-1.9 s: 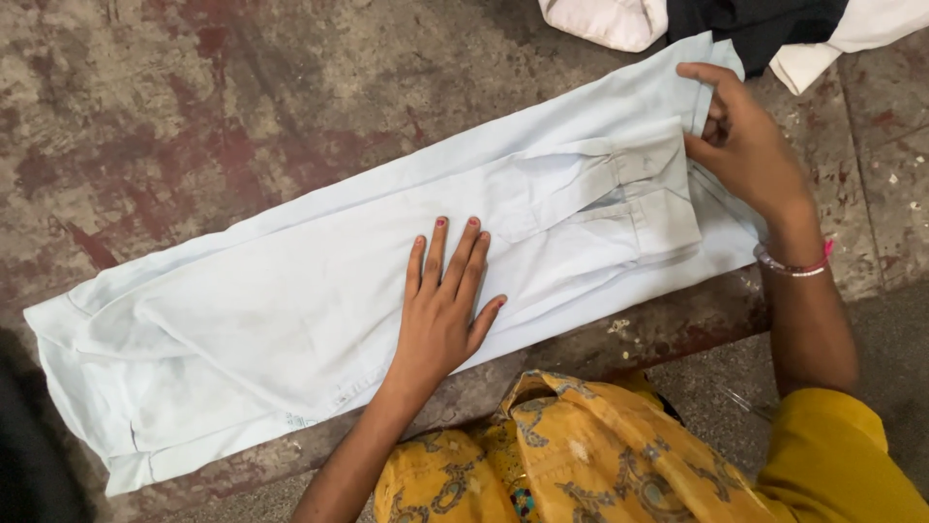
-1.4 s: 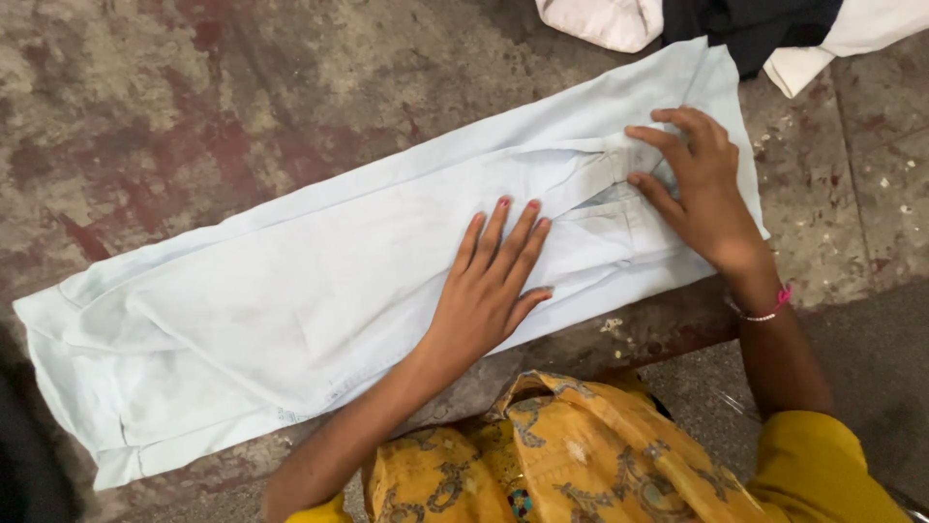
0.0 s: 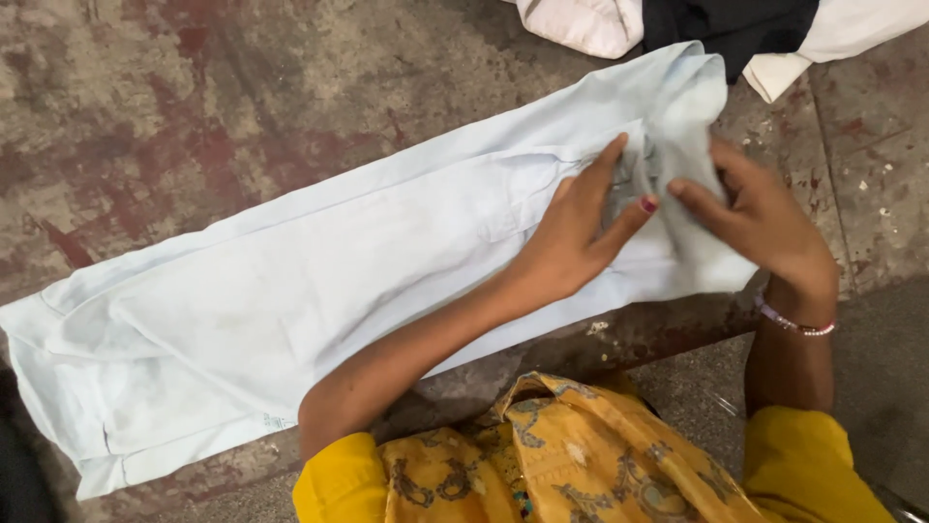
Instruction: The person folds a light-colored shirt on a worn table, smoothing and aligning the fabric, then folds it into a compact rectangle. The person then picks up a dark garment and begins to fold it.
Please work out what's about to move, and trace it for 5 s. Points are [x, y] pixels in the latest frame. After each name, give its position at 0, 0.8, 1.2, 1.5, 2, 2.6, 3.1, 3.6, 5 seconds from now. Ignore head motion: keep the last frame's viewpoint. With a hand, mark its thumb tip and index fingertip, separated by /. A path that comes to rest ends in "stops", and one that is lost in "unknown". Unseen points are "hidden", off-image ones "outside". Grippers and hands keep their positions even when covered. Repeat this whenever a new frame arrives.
light blue shirt: [385, 273] [315, 286] [305, 289] [300, 293] [300, 295] [303, 294] [307, 298] [370, 272] [377, 278]
left hand: [645, 210]/[620, 143] [493, 211]/[515, 214] [436, 253]/[446, 248] [424, 243]/[450, 237] [407, 270]/[360, 212] [506, 284]/[483, 218] [502, 287]/[481, 222] [516, 290]/[488, 218] [447, 183]/[518, 174]
right hand: [672, 191]/[665, 164] [570, 237]/[576, 147] [490, 292]/[476, 202] [472, 279]/[455, 198] [491, 312]/[473, 241] [534, 256]/[539, 188] [528, 244]/[522, 176] [608, 214]/[602, 151] [526, 276]/[493, 197]

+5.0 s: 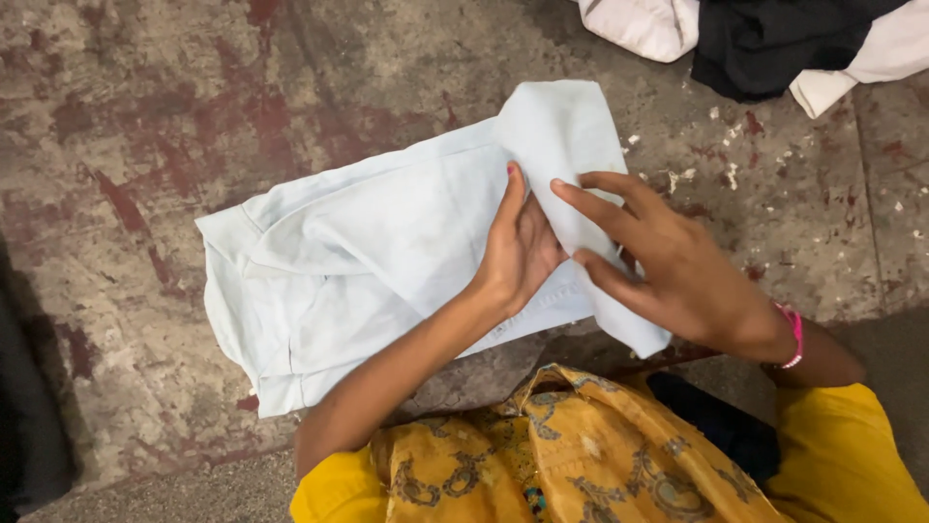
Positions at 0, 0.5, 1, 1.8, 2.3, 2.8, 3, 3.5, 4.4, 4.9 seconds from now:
light blue shirt: [428, 254] [419, 248] [439, 253] [427, 244] [430, 247] [415, 249] [411, 249] [417, 247] [410, 255] [405, 260]
left hand: [506, 170]/[566, 171] [471, 184]/[516, 179] [501, 144]/[483, 101] [474, 118]/[454, 123] [472, 122]/[459, 104] [547, 248]/[508, 170] [546, 246]/[507, 169] [541, 209]/[507, 142] [534, 282]/[483, 206] [526, 280]/[478, 209]
right hand: [580, 262]/[558, 182] [563, 269]/[555, 191] [527, 315]/[511, 242] [533, 333]/[493, 294] [518, 363]/[481, 297] [536, 258]/[525, 190] [537, 256]/[526, 184] [541, 205]/[526, 143] [564, 255]/[577, 183] [587, 247]/[607, 175]

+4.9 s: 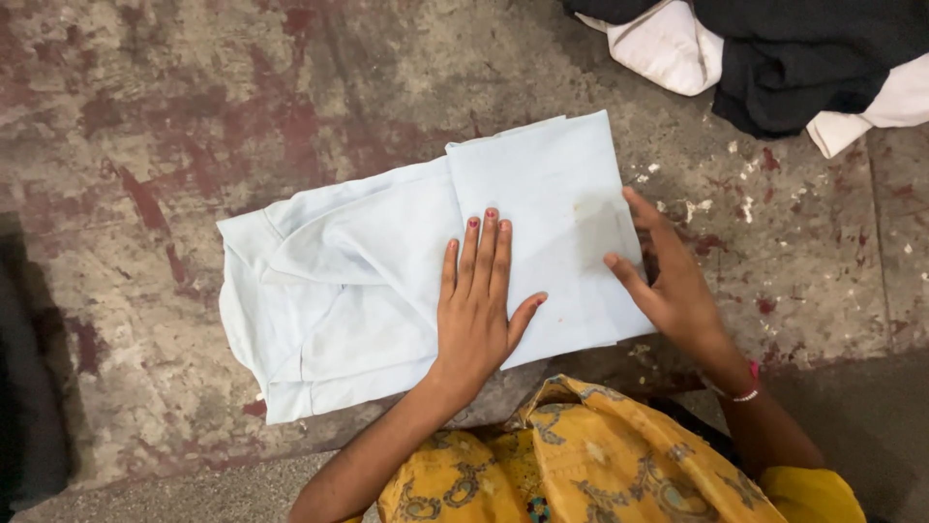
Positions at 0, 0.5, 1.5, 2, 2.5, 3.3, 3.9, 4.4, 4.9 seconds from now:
light blue shirt: [427, 269] [448, 268] [473, 258] [475, 257] [477, 256] [474, 251] [480, 248] [491, 254] [441, 271]
left hand: [544, 294]/[501, 222] [563, 296]/[521, 223] [435, 242]/[506, 240] [471, 271]/[466, 240] [552, 293]/[499, 223] [496, 268]/[432, 216] [508, 264]/[474, 229] [481, 279]/[447, 233] [374, 302]/[328, 274]
right hand: [606, 264]/[627, 195] [625, 263]/[633, 201] [553, 347]/[517, 267] [521, 294]/[502, 217] [525, 290]/[509, 217] [558, 288]/[584, 202] [579, 291]/[600, 210] [592, 295]/[587, 248] [511, 325]/[482, 269]

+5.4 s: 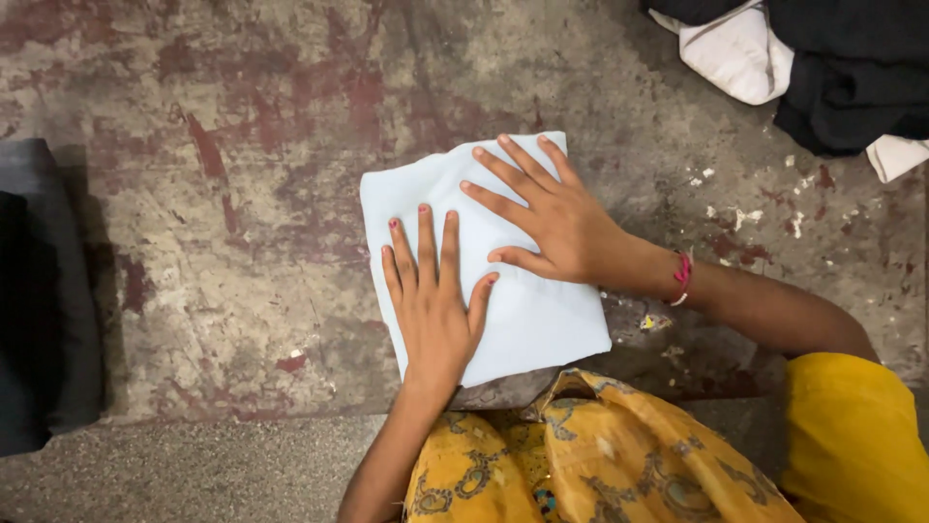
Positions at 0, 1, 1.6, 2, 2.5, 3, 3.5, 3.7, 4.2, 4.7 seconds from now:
light blue shirt: [482, 259] [492, 250] [485, 256] [485, 253] [483, 196] [495, 270] [488, 258] [487, 258] [484, 254] [483, 251]
left hand: [494, 272]/[448, 213] [460, 261]/[418, 208] [454, 266]/[415, 214] [456, 300]/[424, 254] [385, 265]/[438, 223] [337, 278]/[381, 249] [356, 237]/[338, 202] [370, 254]/[340, 239] [350, 233]/[341, 234] [357, 229]/[335, 206]
right hand: [491, 260]/[468, 187] [584, 247]/[568, 216] [549, 255]/[530, 222] [547, 233]/[523, 233] [595, 286]/[542, 250] [557, 336]/[487, 322] [540, 336]/[508, 281] [548, 197]/[542, 144] [513, 137]/[523, 128] [506, 147]/[511, 107]

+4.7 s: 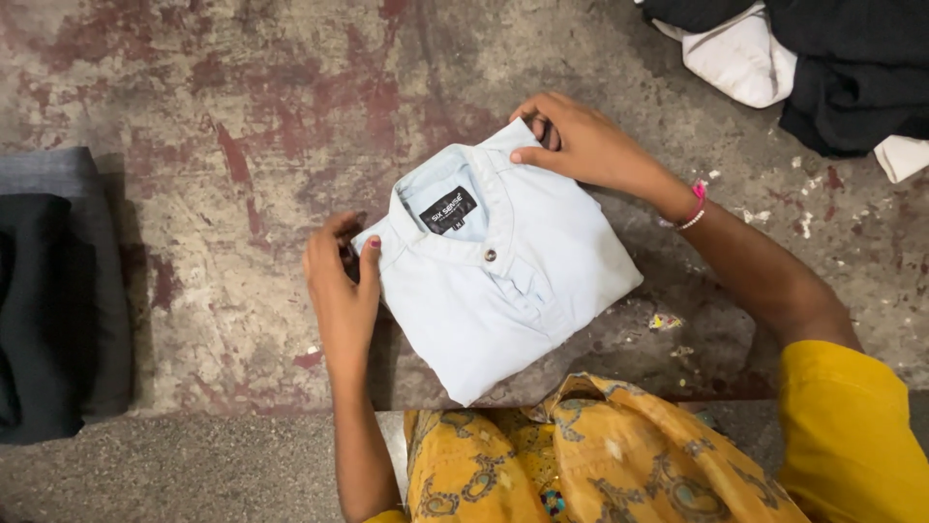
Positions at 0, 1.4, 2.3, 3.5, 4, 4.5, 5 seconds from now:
light blue shirt: [493, 261] [516, 266] [491, 291] outside outside outside outside
left hand: [373, 243]/[352, 222] [435, 336]/[386, 288] [447, 331]/[413, 282] [149, 402]/[50, 401] outside outside outside
right hand: [514, 161]/[518, 123] [582, 242]/[563, 161] [580, 240]/[549, 204] [117, 198]/[74, 212] unknown

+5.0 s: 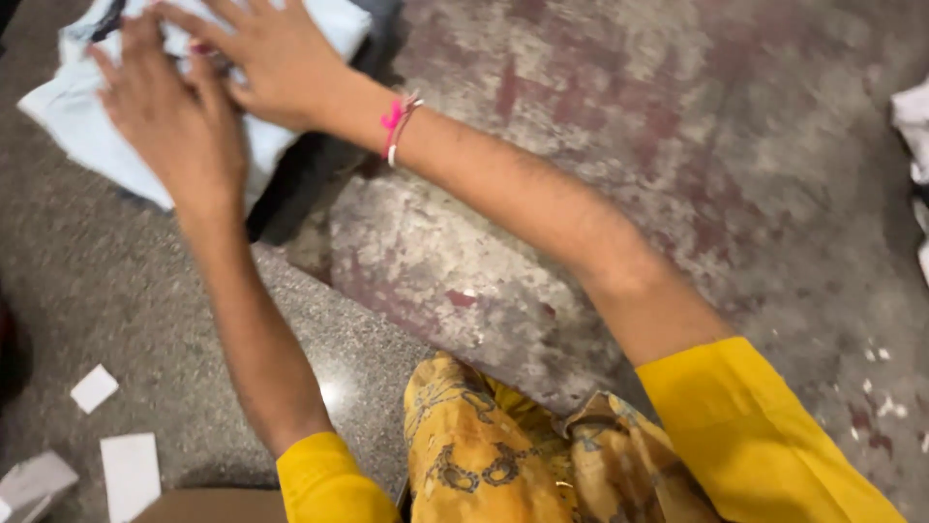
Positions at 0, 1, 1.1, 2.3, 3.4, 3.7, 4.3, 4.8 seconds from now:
light blue shirt: [196, 87] [458, 133] [458, 133] hidden hidden hidden hidden hidden
left hand: [194, 49]/[138, 13] [616, 301]/[610, 241] [659, 346]/[653, 283] [795, 453]/[843, 418] [862, 447]/outside [798, 400]/[842, 401] [686, 319]/[712, 317] [767, 339]/[807, 330]
right hand: [197, 73]/[151, 0] [590, 335]/[584, 282] [627, 368]/[622, 320] outside [673, 457]/[655, 424] [737, 498]/[728, 463] [895, 412]/[928, 383] [719, 412]/[725, 387]

